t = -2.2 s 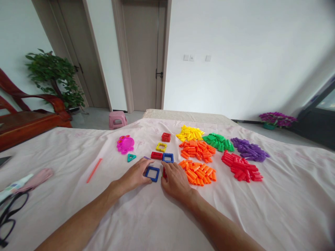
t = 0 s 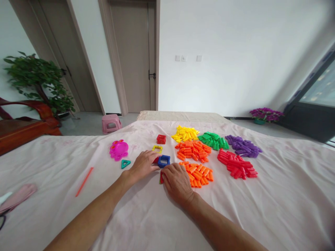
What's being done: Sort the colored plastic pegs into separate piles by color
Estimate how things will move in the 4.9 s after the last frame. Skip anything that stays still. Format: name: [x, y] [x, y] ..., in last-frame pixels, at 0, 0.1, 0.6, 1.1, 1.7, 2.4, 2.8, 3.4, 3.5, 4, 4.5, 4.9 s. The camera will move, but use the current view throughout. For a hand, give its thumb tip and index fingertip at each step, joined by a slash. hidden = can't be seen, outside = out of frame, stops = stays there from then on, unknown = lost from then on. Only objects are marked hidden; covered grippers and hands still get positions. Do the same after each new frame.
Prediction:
teal triangle magnetic tile: [125, 164] [125, 164] [126, 163] [126, 161] [134, 160] [143, 156] [143, 157] stops
pink crab-shaped plastic plate: [119, 150] [119, 150] [119, 150] [119, 150] [119, 150] [119, 150] [119, 150] [119, 150] [119, 150] [127, 137] [150, 150] [150, 150]
thin orange plastic stick: [84, 181] [84, 181] [84, 181] [84, 181] [84, 181] [84, 181] [84, 181] [84, 181] [84, 181] [84, 181] [84, 181] [80, 191]
left hand: [160, 167]/[162, 158] [161, 168]/[163, 157] [140, 167]/[142, 158] [128, 164]/[129, 158] [131, 163]/[135, 160] [143, 158]/[147, 153] [162, 167]/[162, 154] [156, 160]/[155, 153] [145, 153]/[143, 149] [125, 145]/[126, 144] [133, 145]/[135, 141] [91, 168]/[95, 162]
right hand: [163, 176]/[162, 176] [163, 175]/[162, 175] [160, 181]/[159, 182] [162, 175]/[160, 173] [162, 175]/[160, 175] [168, 170]/[162, 160] [166, 166]/[162, 160] [165, 166]/[161, 160] [165, 169]/[159, 165] [159, 180]/[154, 180] [158, 182]/[154, 183] [158, 184]/[152, 186]

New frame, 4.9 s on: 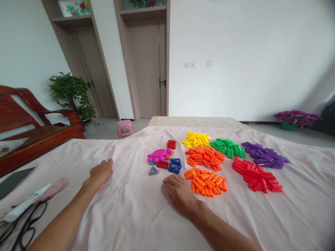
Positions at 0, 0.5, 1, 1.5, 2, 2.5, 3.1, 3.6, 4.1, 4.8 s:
pink crab-shaped plastic plate: [160, 155] [160, 155] [160, 155] [160, 155] [163, 153] [166, 150] [168, 167] [218, 159] [218, 161] [218, 162]
thin orange plastic stick: [100, 188] [105, 183] [123, 181] [155, 146] [160, 148] stops
left hand: [109, 168]/[112, 164] [109, 168]/[111, 165] [129, 167]/[131, 165] [156, 141]/[154, 140] unknown
right hand: [167, 188]/[162, 190] [167, 190]/[165, 194] [167, 191]/[165, 194] [166, 191]/[165, 194] [166, 191]/[165, 194] [168, 193]/[165, 194] [177, 177]/[174, 161] [225, 168]/[224, 165] [225, 168]/[226, 167] [225, 170]/[226, 169]

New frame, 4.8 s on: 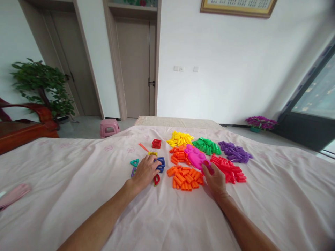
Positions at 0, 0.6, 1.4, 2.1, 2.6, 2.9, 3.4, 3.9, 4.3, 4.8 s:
red rectangular magnetic tile: [147, 166] [146, 166] [146, 166] [146, 159] stops
left hand: [158, 171]/[161, 165] [151, 158]/[152, 155] unknown

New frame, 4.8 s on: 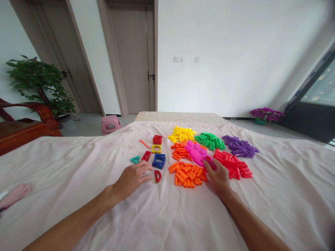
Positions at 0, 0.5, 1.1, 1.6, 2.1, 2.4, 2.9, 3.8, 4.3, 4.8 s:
pink crab-shaped plastic plate: [199, 154] [202, 154] [206, 152] [215, 150] [213, 153] [207, 154] [205, 155] [215, 160] [216, 173] [189, 172]
pile of light orange pegs: [188, 174] [188, 174] [188, 174] [188, 174] [188, 174] [188, 174] [188, 174] [188, 174] [188, 174] [178, 175]
left hand: [151, 175]/[153, 171] [156, 179]/[158, 176] [135, 163]/[134, 156] [121, 161]/[120, 157] [121, 162]/[122, 157] [121, 162]/[122, 157] [121, 162]/[122, 157] [124, 162]/[125, 156] [161, 186]/[164, 170] [178, 190]/[176, 167]
right hand: [204, 161]/[205, 160] [207, 159]/[208, 160] [210, 159]/[210, 160] [219, 156]/[218, 158] [217, 159]/[218, 160] [213, 161]/[213, 159] [211, 164]/[210, 161] [220, 166]/[224, 156] [220, 177]/[220, 172] [191, 177]/[192, 169]

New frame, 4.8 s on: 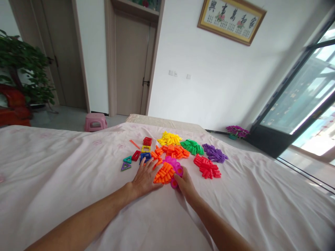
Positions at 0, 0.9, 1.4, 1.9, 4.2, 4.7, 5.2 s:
pink crab-shaped plastic plate: [174, 169] [152, 148] [192, 147] hidden [199, 157] [156, 149] [171, 132]
pile of light orange pegs: [164, 173] [123, 165] [115, 160] [115, 158] [111, 160] stops
pile of dark orange pegs: [174, 151] [174, 151] [174, 151] hidden [136, 156] [133, 159] [128, 154]
pile of red pegs: [208, 167] [208, 167] [208, 167] [208, 167] [190, 165] [152, 162] [147, 157]
left hand: [164, 185]/[163, 165] [116, 161]/[119, 152] [132, 166]/[135, 160] [132, 164]/[134, 156] [142, 177]/[152, 170] [150, 191]/[158, 188] [144, 169]/[148, 166]
right hand: [175, 174]/[176, 168] [159, 155]/[160, 146] [196, 152]/[197, 146] unknown

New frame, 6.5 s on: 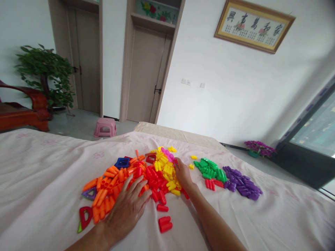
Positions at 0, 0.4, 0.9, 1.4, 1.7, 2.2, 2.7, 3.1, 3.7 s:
pink crab-shaped plastic plate: [169, 155] [154, 162] [183, 151] [189, 162] [171, 166] [157, 164] [142, 157] [150, 156] [184, 163]
pile of dark orange pegs: [126, 178] [121, 177] [122, 181] [117, 179] [113, 178] [112, 177] [110, 185] [104, 184] [93, 180]
pile of red pegs: [154, 183] [150, 196] [154, 204] [151, 193] [149, 191] [150, 203] [145, 194] [142, 188] [137, 179]
pile of yellow pegs: [166, 169] [154, 176] [156, 180] [156, 180] [156, 177] [149, 179] [132, 174] [135, 171] [135, 170]
left hand: [148, 202]/[152, 192] [146, 200]/[153, 190] [154, 226]/[159, 209] [150, 204]/[151, 194] [144, 196]/[146, 187] [139, 195]/[147, 178] [158, 235]/[164, 218] [144, 199]/[146, 190] [131, 178]/[133, 173]
right hand: [175, 164]/[172, 160] [164, 172]/[158, 166] [192, 158]/[190, 154] [196, 167]/[194, 165] [180, 169]/[178, 169] [159, 171]/[159, 173] [147, 170]/[145, 165] [157, 166]/[156, 160] [188, 169]/[189, 166]

